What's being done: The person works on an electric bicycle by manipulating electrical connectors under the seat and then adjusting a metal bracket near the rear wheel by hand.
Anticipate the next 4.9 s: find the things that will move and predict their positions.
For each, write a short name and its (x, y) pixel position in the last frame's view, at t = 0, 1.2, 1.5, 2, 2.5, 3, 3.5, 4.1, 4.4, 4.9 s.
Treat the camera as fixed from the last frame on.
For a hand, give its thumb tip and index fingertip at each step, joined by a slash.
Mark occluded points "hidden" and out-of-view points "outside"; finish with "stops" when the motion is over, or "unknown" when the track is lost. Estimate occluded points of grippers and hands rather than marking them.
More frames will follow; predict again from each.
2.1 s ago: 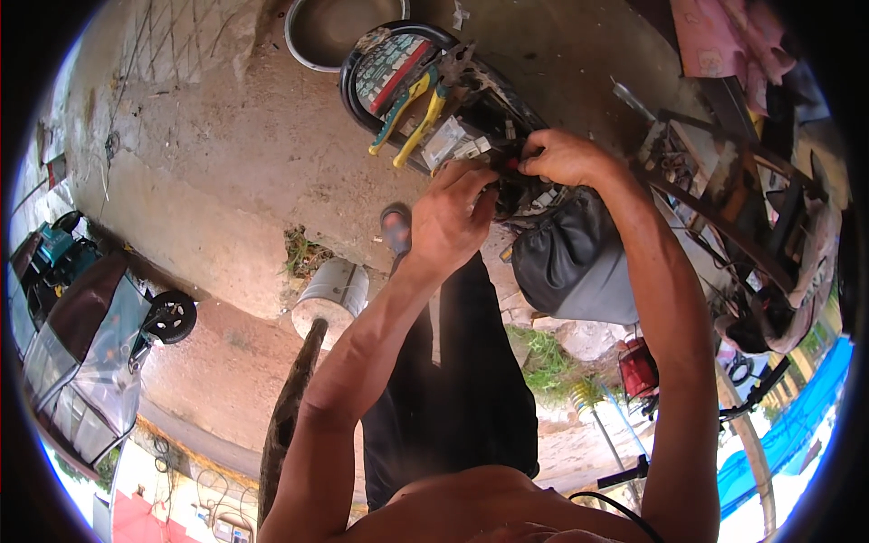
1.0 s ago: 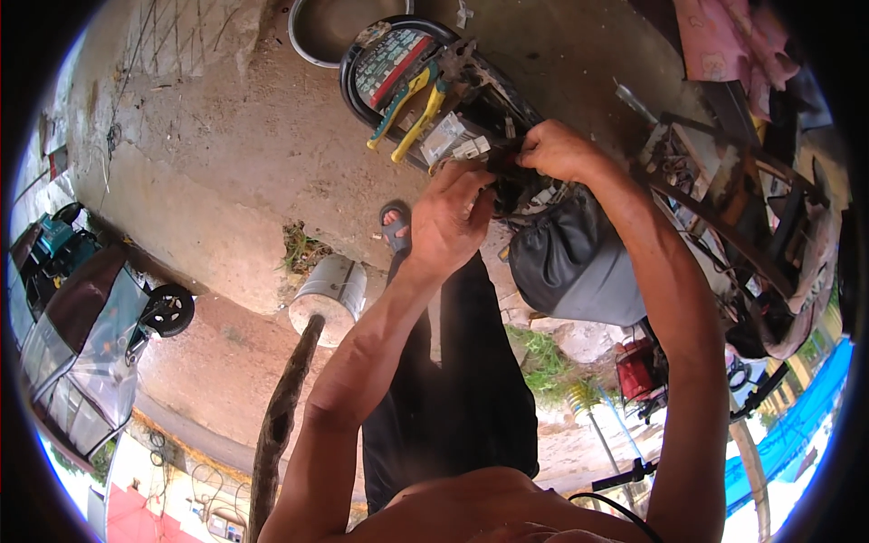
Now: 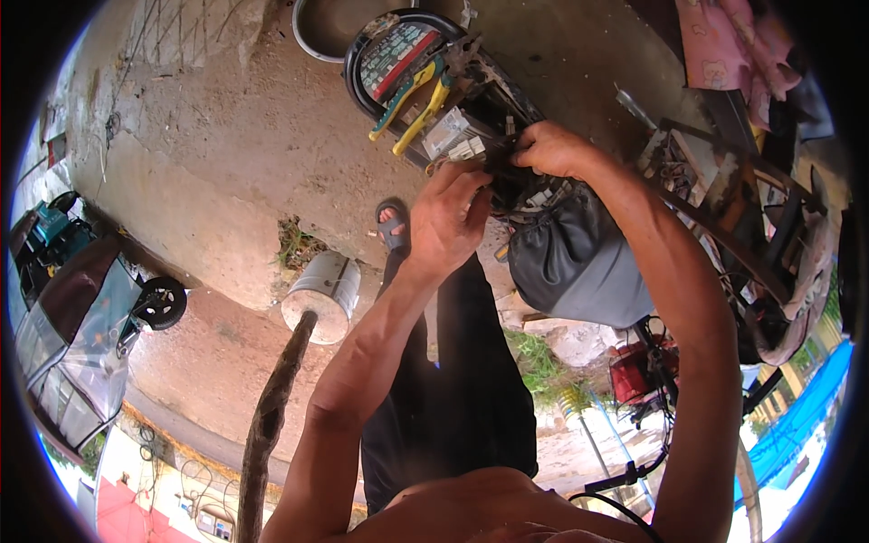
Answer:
red wire connector: hidden hidden hidden (516, 153) (513, 157) (517, 160) (516, 167) (513, 167) (513, 167) (509, 176)
red wire connector: hidden (523, 144) (525, 143) (530, 141) (534, 139) (530, 145) (528, 159) (522, 162) (522, 162) (516, 172)
left hand: (481, 195)/(486, 178) (513, 172)/(506, 150) (522, 170)/(514, 153) (511, 168)/(515, 159) (500, 166)/(507, 163) (505, 168)/(511, 168) (508, 175)/(509, 171) (504, 170)/(506, 174) (503, 169)/(505, 177) (499, 177)/(506, 183)
right hand: (512, 161)/(518, 159) (533, 138)/(537, 143) (532, 138)/(536, 143) (530, 146)/(527, 141) (542, 150)/(527, 137) (547, 148)/(531, 139) (543, 157)/(530, 152) (537, 157)/(526, 149) (536, 162)/(527, 149) (529, 176)/(522, 163)

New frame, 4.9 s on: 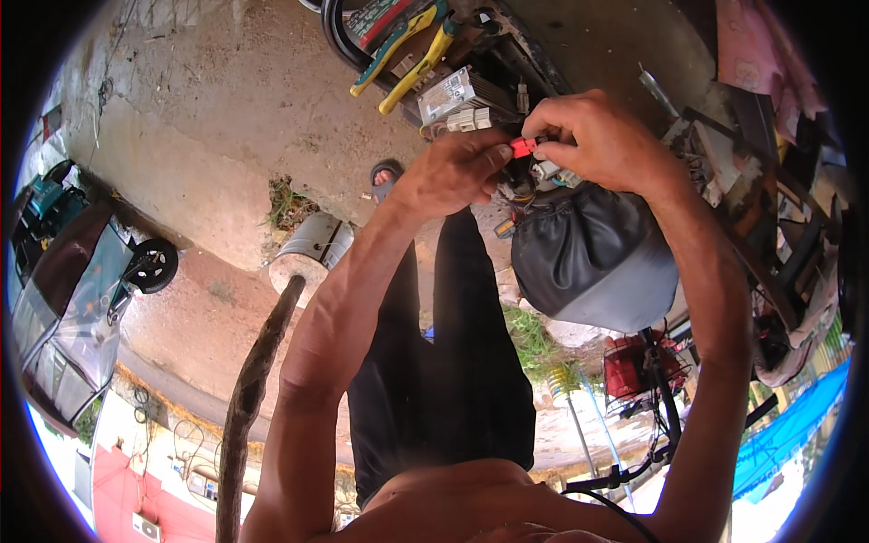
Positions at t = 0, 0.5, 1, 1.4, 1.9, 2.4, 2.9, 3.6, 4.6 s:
red wire connector: (519, 148) (518, 144) (513, 142) (513, 132) (499, 135) (506, 139) (504, 135) (655, 204) hidden
red wire connector: (530, 144) (527, 144) (524, 144) (523, 133) (513, 129) (517, 133) (516, 128) (661, 201) hidden
left hand: (508, 148)/(515, 155) (513, 145)/(516, 148) (509, 145)/(516, 153) (514, 134)/(519, 147) (511, 148)/(506, 133) (509, 149)/(506, 133) (505, 152)/(500, 128) (624, 280)/(644, 246) (633, 248)/(648, 231)
right hand: (544, 150)/(536, 134) (544, 150)/(532, 128) (540, 147)/(531, 134) (537, 140)/(528, 123) (533, 136)/(527, 120) (532, 141)/(528, 125) (532, 133)/(529, 117) (729, 267)/(718, 256) (610, 417)/(608, 413)

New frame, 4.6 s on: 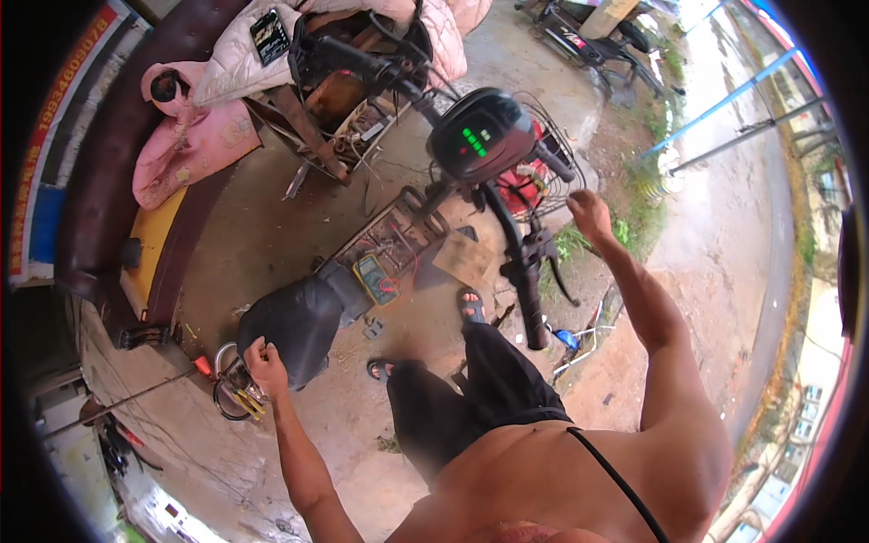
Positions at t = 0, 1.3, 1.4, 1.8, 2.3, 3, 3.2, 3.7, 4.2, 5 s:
black throttle grip with cable: (554, 162) (633, 295) (632, 317) (624, 306) (617, 290) (622, 307) (623, 313) (616, 315) (625, 316) (628, 313)
left hand: (268, 344)/(260, 337) (625, 299)/(614, 248) (637, 302)/(626, 259) (627, 269)/(613, 258) (619, 247)/(604, 240) (614, 280)/(607, 258) (609, 287)/(608, 267) (608, 303)/(608, 278) (616, 305)/(617, 281) (616, 314)/(612, 283)
right hand: (570, 202)/(574, 199) (642, 296)/(616, 284) (646, 306)/(616, 303) (626, 285)/(604, 290) (604, 276)/(596, 268) (626, 288)/(593, 297) (633, 295)/(594, 307) (622, 316)/(589, 311) (633, 308)/(592, 327) (634, 323)/(599, 326)

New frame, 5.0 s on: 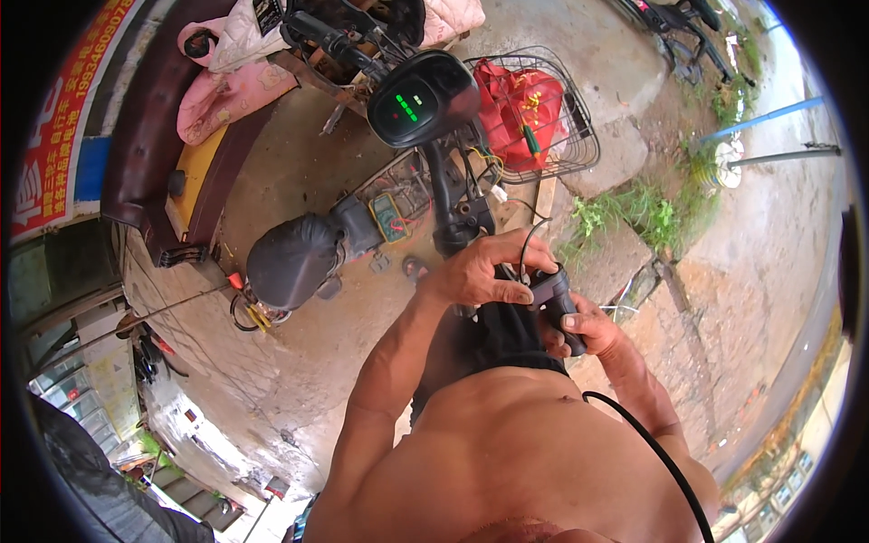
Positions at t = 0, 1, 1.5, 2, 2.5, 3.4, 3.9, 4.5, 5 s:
left hand: (531, 306)/(548, 270) (528, 316)/(550, 273) (528, 313)/(550, 267) (534, 309)/(546, 264) (533, 307)/(552, 261) (530, 315)/(556, 260) (534, 309)/(556, 259) (555, 315)/(565, 263) (551, 326)/(567, 271)
right hand: (568, 320)/(538, 311) (569, 326)/(534, 316) (574, 320)/(529, 319) (540, 326)/(533, 309) (566, 314)/(533, 313) (570, 315)/(538, 313) (568, 313)/(538, 313) (565, 329)/(551, 318) (570, 331)/(553, 319)

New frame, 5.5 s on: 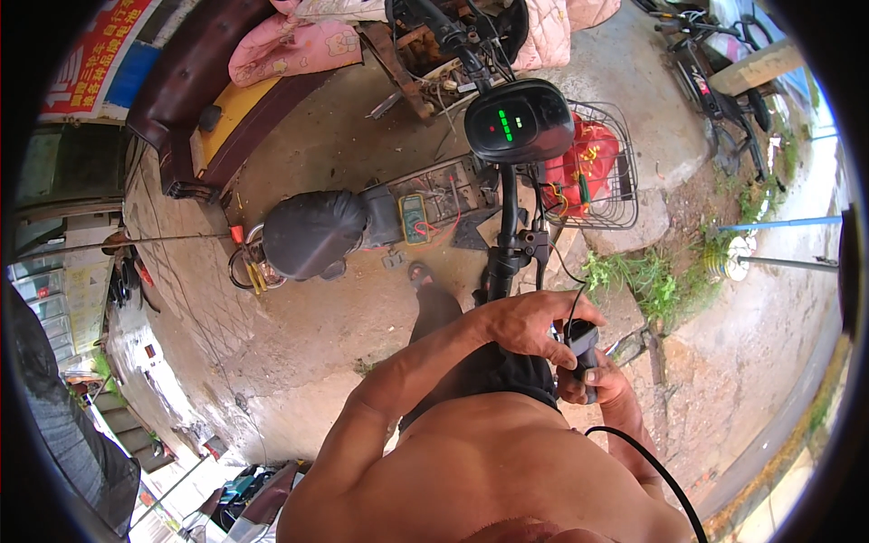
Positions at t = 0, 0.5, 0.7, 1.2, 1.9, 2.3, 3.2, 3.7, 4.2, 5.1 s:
left hand: (568, 372)/(599, 323) (578, 359)/(586, 312) (576, 365)/(589, 318) (572, 371)/(596, 323) (567, 379)/(598, 331) (579, 362)/(582, 318) (573, 359)/(581, 310) (555, 379)/(590, 328) (556, 380)/(585, 328) (534, 353)/(548, 319)
right hand: (591, 377)/(566, 365) (566, 372)/(563, 363) (574, 376)/(564, 364) (586, 380)/(566, 367) (589, 386)/(567, 372) (566, 381)/(563, 368) (560, 375)/(560, 362) (581, 385)/(556, 367) (572, 386)/(557, 370) (574, 377)/(563, 358)

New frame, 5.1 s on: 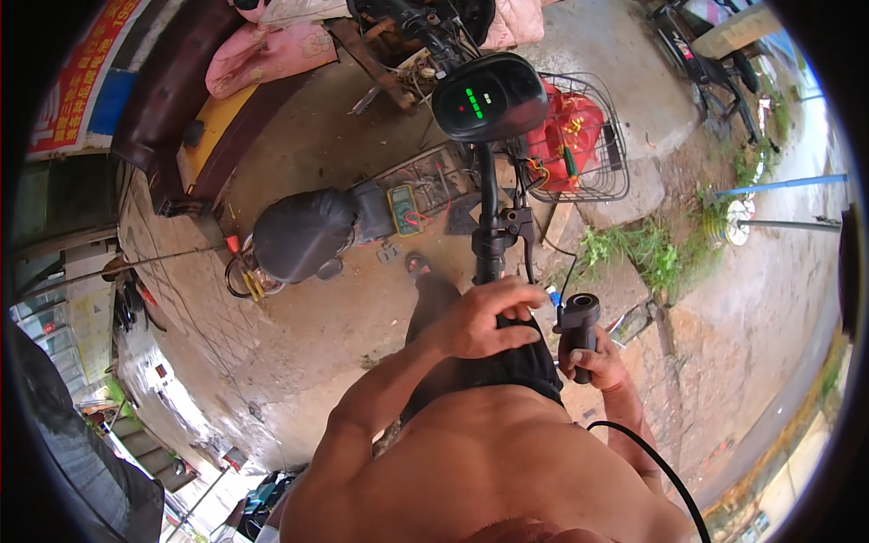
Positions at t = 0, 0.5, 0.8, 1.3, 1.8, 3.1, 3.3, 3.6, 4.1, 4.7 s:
black throttle grip with cable: (580, 335) (584, 326) (583, 325) (570, 331) (539, 357) (512, 364) (508, 365) (503, 367) (483, 359) (476, 346)
left hand: (529, 334)/(540, 298) (490, 274)/(480, 248) (482, 270)/(474, 248) (373, 105)/(364, 78) (403, 31)/(417, 0) (404, 37)/(418, 4) (405, 38)/(418, 5) (406, 37)/(419, 5) (436, 275)/(453, 247) (461, 343)/(455, 318)
right hand: (573, 357)/(561, 337) (580, 342)/(562, 318) (579, 342)/(561, 317) (564, 346)/(552, 318) (530, 370)/(524, 339) (500, 379)/(498, 347) (497, 378)/(496, 345) (491, 380)/(493, 344) (469, 388)/(475, 351) (461, 372)/(475, 335)

